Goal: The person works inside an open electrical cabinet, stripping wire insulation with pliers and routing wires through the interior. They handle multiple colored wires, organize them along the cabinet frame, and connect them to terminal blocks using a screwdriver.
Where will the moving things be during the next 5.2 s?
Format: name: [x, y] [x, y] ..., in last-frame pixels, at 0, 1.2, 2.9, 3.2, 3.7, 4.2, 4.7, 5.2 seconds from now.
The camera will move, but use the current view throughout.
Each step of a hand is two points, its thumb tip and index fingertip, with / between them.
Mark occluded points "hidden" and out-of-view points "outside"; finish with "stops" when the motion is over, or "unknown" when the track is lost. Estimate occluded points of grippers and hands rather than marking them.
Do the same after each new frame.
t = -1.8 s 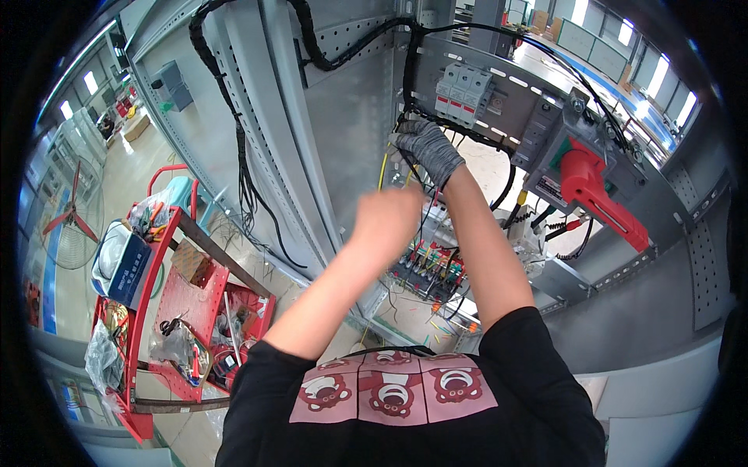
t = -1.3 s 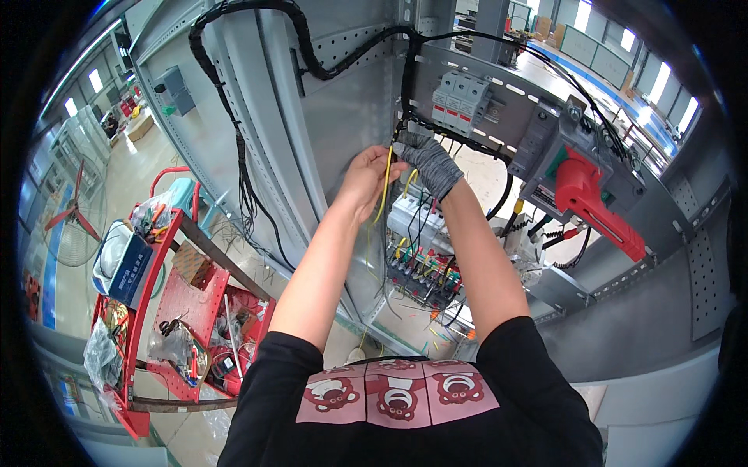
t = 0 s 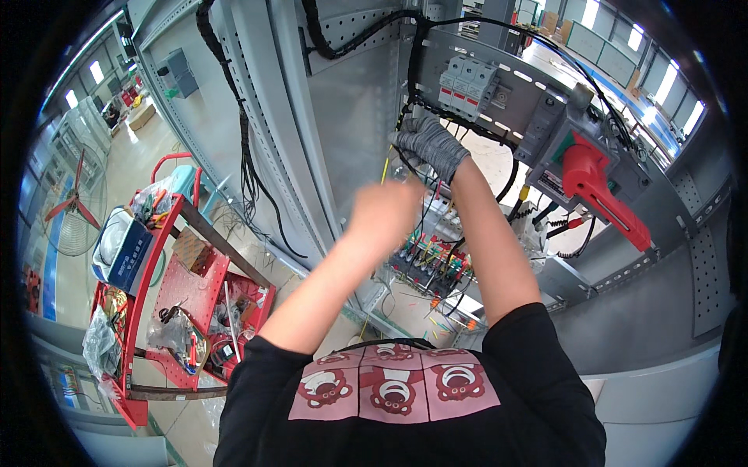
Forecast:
yellow-green wire: [386, 167] [383, 204] [384, 163] [385, 198] [388, 170] [389, 205] [379, 222] [382, 226]
black spiral cable wrap: [408, 165] [366, 254] [390, 210] [386, 231] [410, 184] [395, 238] [412, 261] [363, 275]
left hand: [421, 197]/[408, 200] [318, 370]/[317, 364] [387, 172]/[384, 170] [387, 160]/[385, 152] [427, 205]/[411, 211] [388, 173]/[393, 167] [405, 310]/[396, 304] [328, 335]/[338, 313]
right hand: [392, 139]/[392, 142] [389, 148]/[390, 151] [391, 150]/[387, 150] [392, 147]/[381, 145] [392, 156]/[393, 164] [394, 160]/[387, 158] [393, 160]/[391, 164] [388, 166]/[388, 171]

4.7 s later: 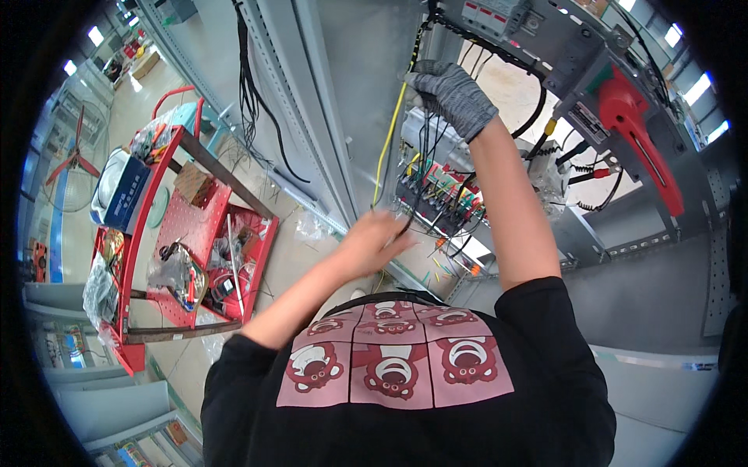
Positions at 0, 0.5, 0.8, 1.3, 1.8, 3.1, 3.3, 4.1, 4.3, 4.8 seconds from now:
yellow-green wire: [387, 142] [390, 146] [394, 123] [406, 75] [395, 131] [400, 113] [399, 110] [389, 128] [388, 123] [391, 122]
black spiral cable wrap: [421, 187] [365, 201] [395, 158] [404, 101] [396, 168] [407, 81] [407, 79] [419, 28] stops
left hand: [409, 242]/[400, 235] [325, 266]/[337, 243] [394, 93]/[402, 91] [412, 117]/[389, 124] [397, 97]/[404, 94] [400, 123]/[394, 105] [400, 119]/[394, 108] [421, 33]/[416, 36] [424, 27]/[421, 32] [431, 33]/[432, 39]
right hand: [406, 77]/[404, 82] [401, 82]/[400, 88] [405, 85]/[402, 80] [399, 85]/[401, 94] [403, 92]/[401, 90] [402, 102]/[398, 96] [401, 104]/[396, 101] [395, 103]/[388, 96] [393, 101]/[388, 98] [397, 101]/[393, 102]

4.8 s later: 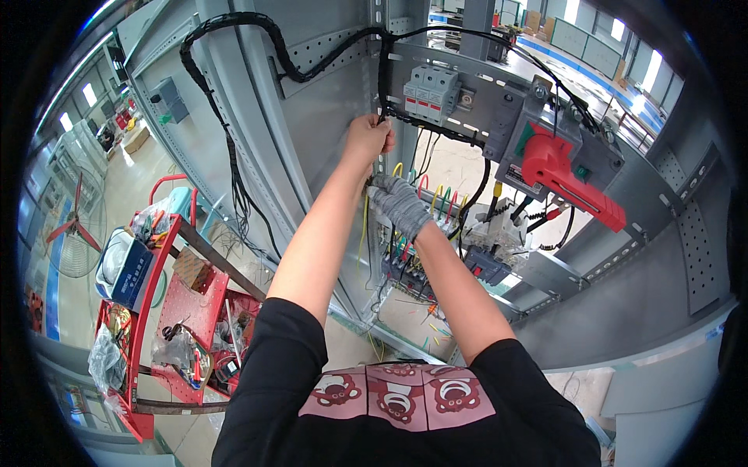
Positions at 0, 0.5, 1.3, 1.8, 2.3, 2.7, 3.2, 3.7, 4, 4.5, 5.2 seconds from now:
yellow-green wire: [366, 210] [360, 216] [368, 228] [364, 232] [372, 240] [357, 242] [361, 249] [364, 239] [364, 224] [366, 235] [362, 219]
black spiral cable wrap: [381, 120] [372, 178] [360, 202] [414, 259] [374, 264] [396, 257] [396, 257] [383, 246] [379, 239] [366, 260] [371, 241]
left hand: [390, 121]/[391, 127] [384, 131]/[389, 135] [364, 204]/[364, 199] [418, 335]/[417, 330] [369, 209]/[375, 207] [409, 311]/[395, 306] [328, 411]/[324, 415] [322, 400]/[329, 412] [347, 247]/[347, 230] [356, 219]/[346, 227] [360, 228]/[361, 230]
right hand: [368, 191]/[365, 192] [364, 191]/[361, 190] [369, 192]/[364, 188] [368, 198]/[372, 191] [376, 197]/[372, 198] [368, 206]/[369, 207] [372, 206]/[372, 199] [368, 208]/[370, 197] [371, 214]/[368, 202] [366, 209]/[368, 210] [368, 216]/[363, 212]

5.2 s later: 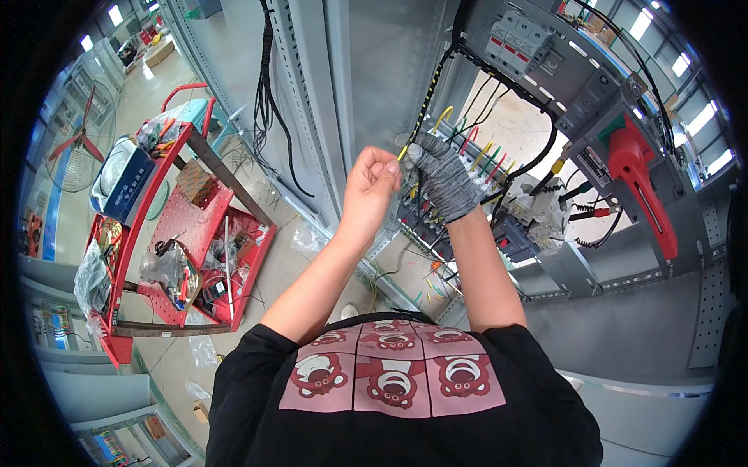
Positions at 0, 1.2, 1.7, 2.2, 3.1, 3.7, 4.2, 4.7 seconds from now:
yellow-green wire: [401, 154] [397, 167] [396, 168] [375, 212] [413, 194] [385, 192] [391, 191] [403, 174]
black spiral cable wrap: [404, 181] [396, 200] [386, 190] [328, 282] [439, 160] [407, 141] [395, 221] [399, 182]
left hand: [398, 163]/[398, 166] [393, 166]/[396, 161] [386, 164]/[387, 165] [289, 324]/[288, 321] unknown
right hand: [408, 152]/[403, 147] [410, 159]/[406, 150] [408, 153]/[404, 157] [414, 161]/[410, 166] [425, 156]/[422, 160] [400, 169]/[392, 164] [408, 165]/[403, 157] [401, 163]/[408, 172]

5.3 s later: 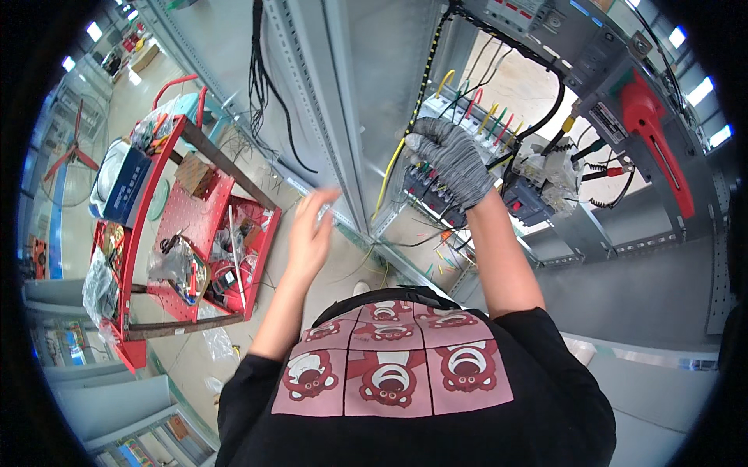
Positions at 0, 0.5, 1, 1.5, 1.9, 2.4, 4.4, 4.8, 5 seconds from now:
yellow-green wire: [392, 166] [406, 172] [390, 173] [392, 165] [394, 194] [381, 183] [396, 200] [396, 175] [392, 185]
black spiral cable wrap: [415, 117] [403, 151] [409, 131] [406, 139] [409, 145] [403, 135] [415, 144] [409, 136] [410, 147]
left hand: [329, 215]/[336, 196] [402, 156]/[391, 156] [384, 152]/[397, 152] [396, 191]/[381, 195] [396, 186]/[402, 164] [407, 241]/[390, 236] [398, 183]/[401, 173] [389, 189]/[378, 193] [394, 207]/[386, 206]
right hand: [409, 142]/[405, 136] [410, 143]/[409, 144] [404, 154]/[398, 148] [393, 155]/[398, 157] [409, 175]/[412, 168] [395, 165]/[396, 165] [402, 179]/[399, 169] [393, 172]/[397, 176] [401, 178]/[402, 182]

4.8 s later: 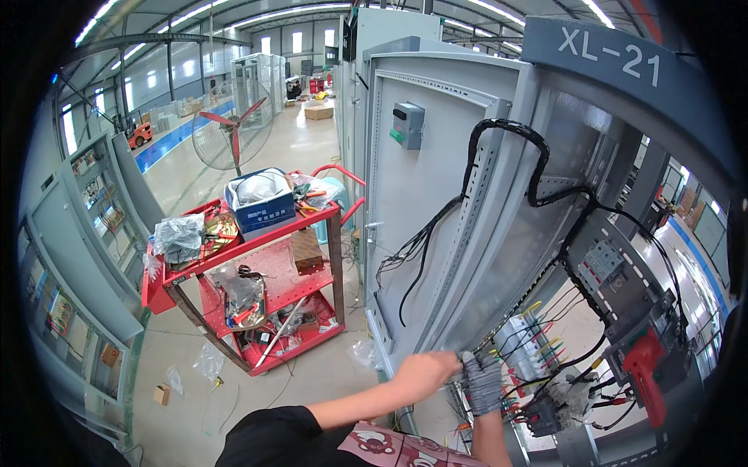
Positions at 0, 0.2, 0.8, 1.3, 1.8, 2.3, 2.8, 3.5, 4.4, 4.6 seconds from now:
yellow-green wire: [464, 361] [458, 366] [458, 377] [463, 355] [451, 378] [444, 378] [458, 370] [459, 387] [417, 385] [421, 383]
black spiral cable wrap: [489, 339] [485, 346] [499, 342] [493, 337] [490, 349] [473, 357] [477, 357] [494, 353] [389, 392] [397, 386]
left hand: [456, 367]/[447, 366] [453, 380]/[448, 377] [467, 363]/[465, 359] [456, 369]/[454, 367] [457, 366]/[456, 368] [449, 368]/[453, 370] [447, 392]/[437, 387] [459, 385]/[469, 378] [282, 402]/[283, 401] [274, 385]/[274, 385]
right hand: [464, 357]/[464, 361] [467, 364]/[465, 367] [473, 360]/[476, 362] [466, 364]/[468, 366] [465, 367]/[464, 369] [454, 366]/[456, 369] [461, 376]/[463, 383] [464, 384]/[468, 386] [436, 377]/[436, 373] [437, 376]/[436, 375]

